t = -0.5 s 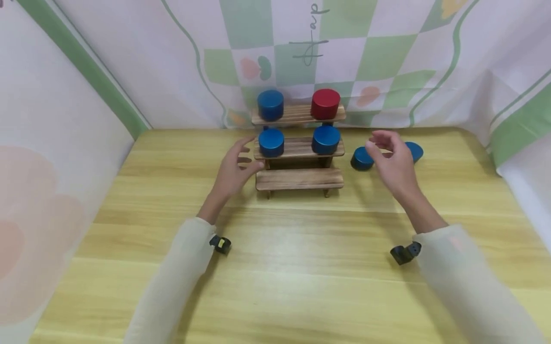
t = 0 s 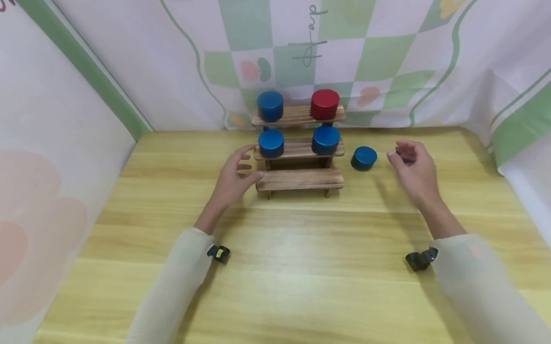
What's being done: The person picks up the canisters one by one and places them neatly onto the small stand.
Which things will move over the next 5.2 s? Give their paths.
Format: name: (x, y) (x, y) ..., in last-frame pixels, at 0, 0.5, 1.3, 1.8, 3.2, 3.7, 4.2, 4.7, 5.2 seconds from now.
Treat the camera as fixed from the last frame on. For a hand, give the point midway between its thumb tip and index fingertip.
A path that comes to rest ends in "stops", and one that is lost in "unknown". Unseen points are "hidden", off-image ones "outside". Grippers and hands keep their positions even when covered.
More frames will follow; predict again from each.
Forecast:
blue round canister: (409, 153) (409, 153) (409, 153) (409, 153) (416, 161) (407, 159) (393, 162) (360, 169) (350, 172)
left hand: (271, 160) (274, 169) (275, 178) stops
right hand: (405, 147) (421, 148) (428, 150) (426, 151) (432, 157) (422, 154) (408, 160) (375, 165) (364, 166)

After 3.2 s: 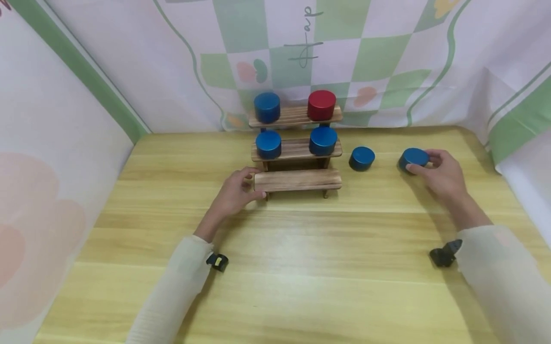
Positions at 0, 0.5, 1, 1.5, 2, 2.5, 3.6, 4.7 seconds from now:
blue round canister: (413, 161) (404, 158) (391, 162) (357, 169) (348, 172) (332, 174) (279, 177) (270, 177)
right hand: (430, 156) (419, 154) (405, 160) (372, 165) (361, 166) (346, 171) (292, 174) (284, 175)

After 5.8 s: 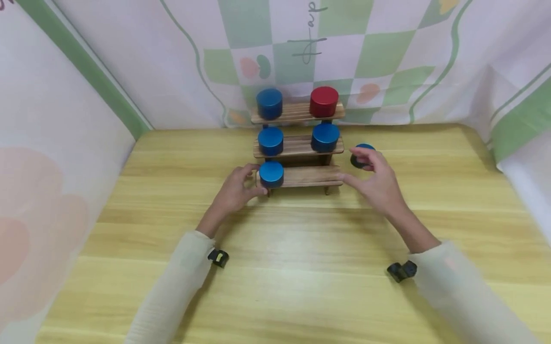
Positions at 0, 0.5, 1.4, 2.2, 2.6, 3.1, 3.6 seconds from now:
blue round canister: (362, 155) (362, 155) (362, 155) (361, 157) (362, 157) (347, 168) (334, 169)
right hand: (356, 163) (386, 153) (386, 154) (371, 156) (371, 155) (361, 167) (346, 167)

